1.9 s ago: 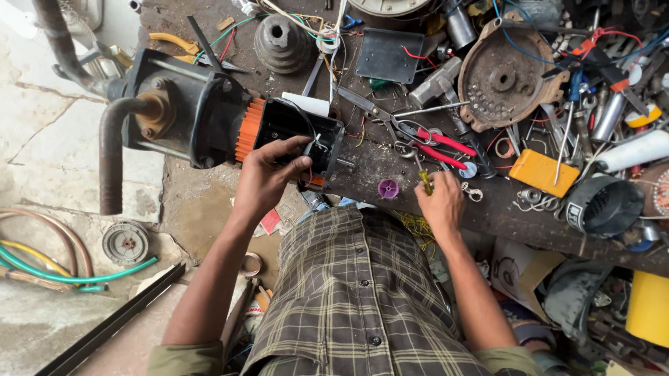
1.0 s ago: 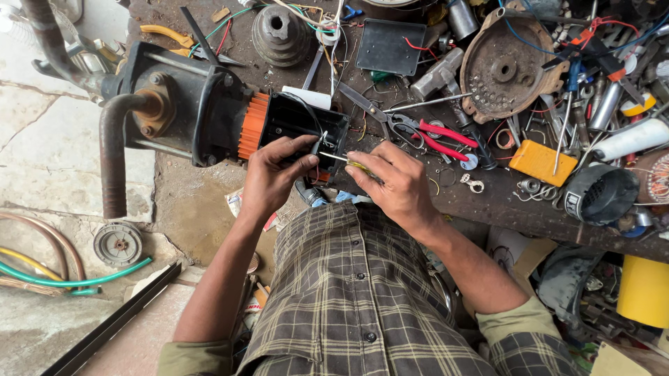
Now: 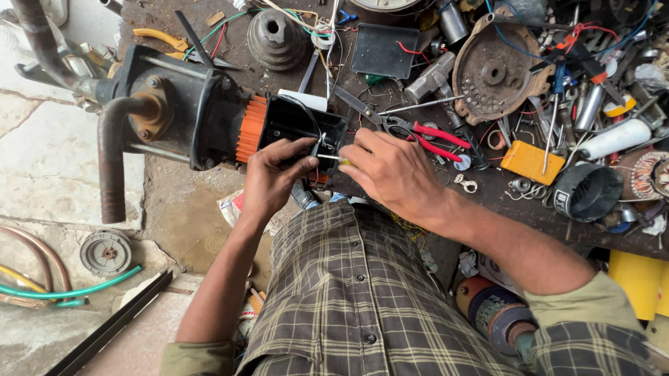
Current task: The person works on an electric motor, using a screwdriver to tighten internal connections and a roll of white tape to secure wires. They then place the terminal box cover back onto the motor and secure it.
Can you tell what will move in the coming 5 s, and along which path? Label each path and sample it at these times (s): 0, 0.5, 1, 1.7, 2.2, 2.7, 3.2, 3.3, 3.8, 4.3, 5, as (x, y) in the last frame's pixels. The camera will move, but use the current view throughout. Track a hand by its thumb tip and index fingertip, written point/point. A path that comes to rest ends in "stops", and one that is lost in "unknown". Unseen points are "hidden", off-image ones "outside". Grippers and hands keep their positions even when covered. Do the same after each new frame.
yellow-handled screwdriver: (342, 160) (331, 155) (329, 154) (325, 154) (324, 154) (332, 152) (319, 154) (319, 154) (330, 148) (448, 164) (443, 166)
black terminal connector with wires: (316, 149) (316, 148) (315, 147) (316, 147) (314, 148) (315, 148) (315, 148) (315, 148) (315, 147) (315, 152) (315, 165)
left hand: (316, 162)/(314, 141) (317, 160)/(315, 138) (316, 159)/(315, 139) (316, 159)/(313, 138) (316, 159)/(313, 138) (316, 160)/(313, 140) (316, 160)/(313, 139) (316, 160)/(314, 139) (315, 160)/(311, 142) (308, 183)/(299, 156) (275, 209)/(264, 205)
right hand: (342, 172)/(347, 154) (330, 164)/(355, 158) (329, 164)/(353, 157) (326, 164)/(347, 155) (326, 162)/(349, 158) (340, 163)/(340, 158) (341, 165)/(340, 156) (341, 165)/(338, 156) (335, 159)/(339, 148) (440, 167)/(445, 152) (398, 206)/(397, 220)

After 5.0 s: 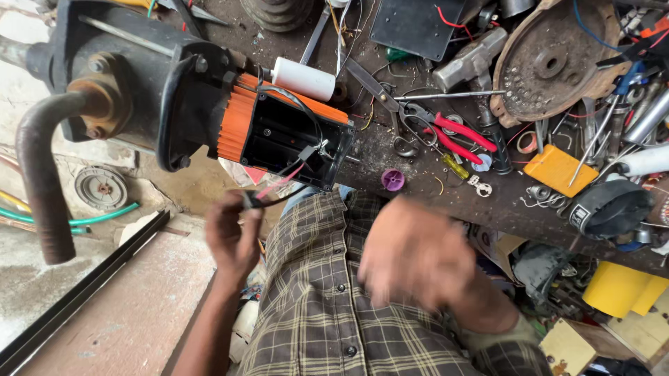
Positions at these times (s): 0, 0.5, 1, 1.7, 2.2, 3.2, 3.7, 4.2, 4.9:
black terminal connector with wires: (308, 156) (320, 148) (317, 153) (312, 161) hidden hidden (298, 145) (293, 145) (286, 135)
left hand: (260, 206)/(248, 201) (272, 184)/(256, 178) (273, 180)/(258, 174) (270, 181)/(242, 169) (271, 159)/(265, 148) (294, 163)/(279, 139) (293, 155)/(290, 133) (284, 148)/(287, 133) (275, 139)/(281, 127)
right hand: (403, 259)/(400, 270) (344, 282)/(333, 274) (271, 174)/(258, 166) (319, 170)/(300, 144) (300, 153)/(302, 140) (304, 153)/(289, 142) (526, 86)/(529, 82) (547, 96)/(551, 92) (498, 155)/(494, 150)

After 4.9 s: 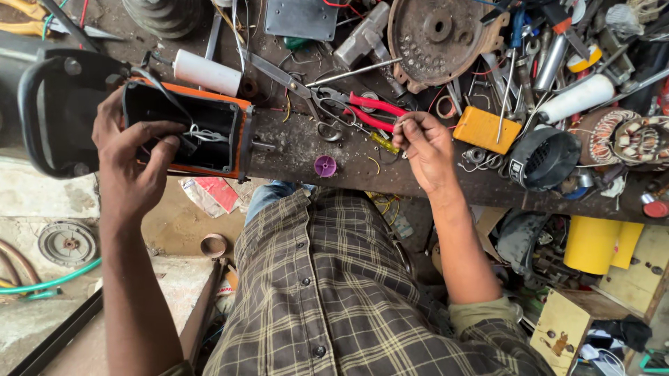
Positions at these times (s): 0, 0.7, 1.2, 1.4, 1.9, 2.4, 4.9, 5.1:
black terminal connector with wires: (184, 142) (201, 145) (190, 150) (187, 146) (187, 149) (185, 147) hidden hidden
left hand: (173, 147)/(176, 134) (190, 138)/(185, 133) (184, 142)/(181, 136) stops
right hand: (408, 126)/(404, 123) (259, 163)/(253, 156) (204, 169)/(195, 160) (199, 161)/(193, 151) (197, 156)/(192, 145) (195, 162)/(186, 155) (271, 154)/(268, 149) (224, 162)/(217, 159)

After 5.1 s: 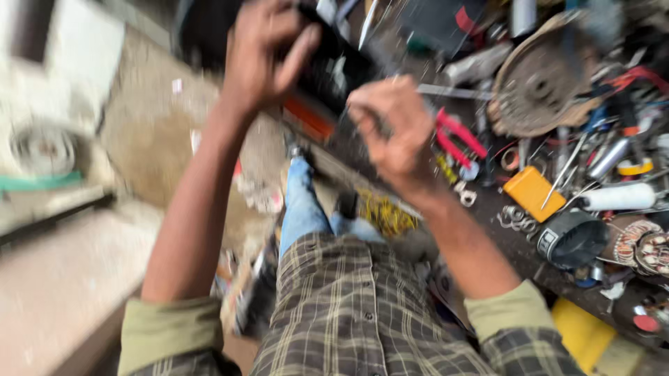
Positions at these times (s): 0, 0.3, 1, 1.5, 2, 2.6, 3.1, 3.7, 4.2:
black terminal connector with wires: hidden (347, 95) (340, 94) (333, 91) (333, 88) (333, 84) (333, 83) (338, 86) (343, 88)
left hand: (315, 37)/(294, 42) (337, 84)/(324, 70) (337, 92)/(327, 78) (327, 88)/(322, 74) (326, 89)/(322, 75) (326, 86)/(322, 71) (325, 83)/(322, 69) (332, 86)/(327, 72) (336, 88)/(331, 75)
right hand: (351, 106)/(353, 99) (336, 126)/(339, 116) (421, 70)/(428, 62) (431, 5)/outside outside outside outside outside outside

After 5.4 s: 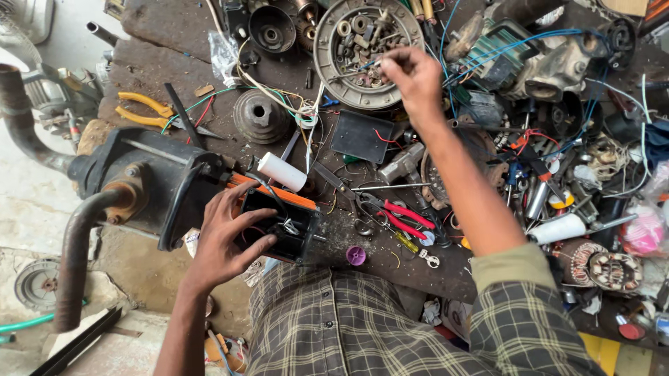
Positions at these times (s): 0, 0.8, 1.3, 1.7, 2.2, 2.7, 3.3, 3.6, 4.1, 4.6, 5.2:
yellow-handled screwdriver: (405, 241) (405, 241) (405, 241) (405, 241) (405, 241) (405, 241) (405, 241) (405, 241) (405, 241) (400, 234) (395, 226)
black terminal connector with wires: (280, 226) (278, 235) (272, 235) (275, 232) (278, 232) (276, 231) (275, 230) (282, 235) (273, 211) (277, 214) (283, 220)
left hand: (274, 241)/(272, 213) (270, 247)/(277, 223) (266, 244)/(273, 220) (269, 244)/(274, 221) (269, 245)/(276, 223) (270, 243)/(277, 220) (268, 232)/(258, 220) (274, 236)/(268, 236) (275, 217)/(268, 204) (297, 211)/(279, 207) (295, 224)/(273, 215)
right hand: (385, 63)/(385, 59) (288, 250)/(285, 241) (283, 246)/(281, 237) (284, 245)/(283, 236) (277, 243)/(289, 241) (280, 250)/(282, 240) (287, 231)/(292, 226) (279, 228)/(284, 223) (277, 216)/(274, 206) (318, 212)/(313, 196) (396, 229)/(401, 227)

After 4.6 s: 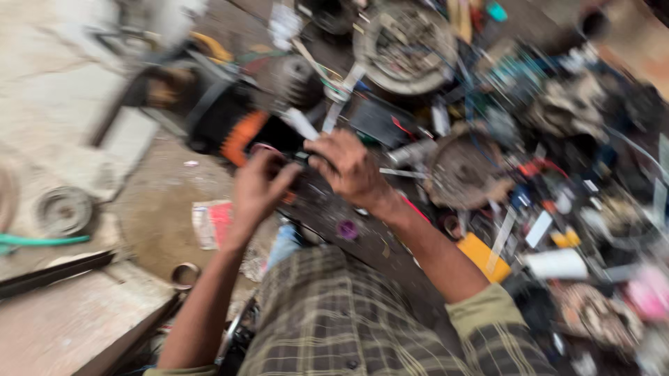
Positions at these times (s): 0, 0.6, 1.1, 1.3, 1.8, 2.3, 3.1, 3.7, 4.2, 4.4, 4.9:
yellow-handled screwdriver: (383, 231) (388, 229) (381, 222) (373, 196) (291, 181) (298, 177) (293, 177) (296, 175) (289, 171) stops
left hand: (298, 166)/(283, 160) (292, 173)/(275, 160) (291, 171)/(273, 162) (286, 173)/(269, 164) (281, 173)/(265, 161) (280, 172)/(266, 160) (282, 171)/(270, 162) (281, 171)/(271, 164) (277, 169)/(269, 164) (278, 169)/(269, 163) (283, 170)/(271, 163)
right hand: (315, 164)/(314, 147) (388, 233)/(394, 232) (383, 228)/(388, 220) (375, 199)/(378, 188) (299, 189)/(297, 172) (301, 182)/(291, 169) (295, 185)/(294, 166) (304, 173)/(308, 180) (299, 180)/(309, 175) (302, 173)/(306, 188) (303, 180)/(307, 168)

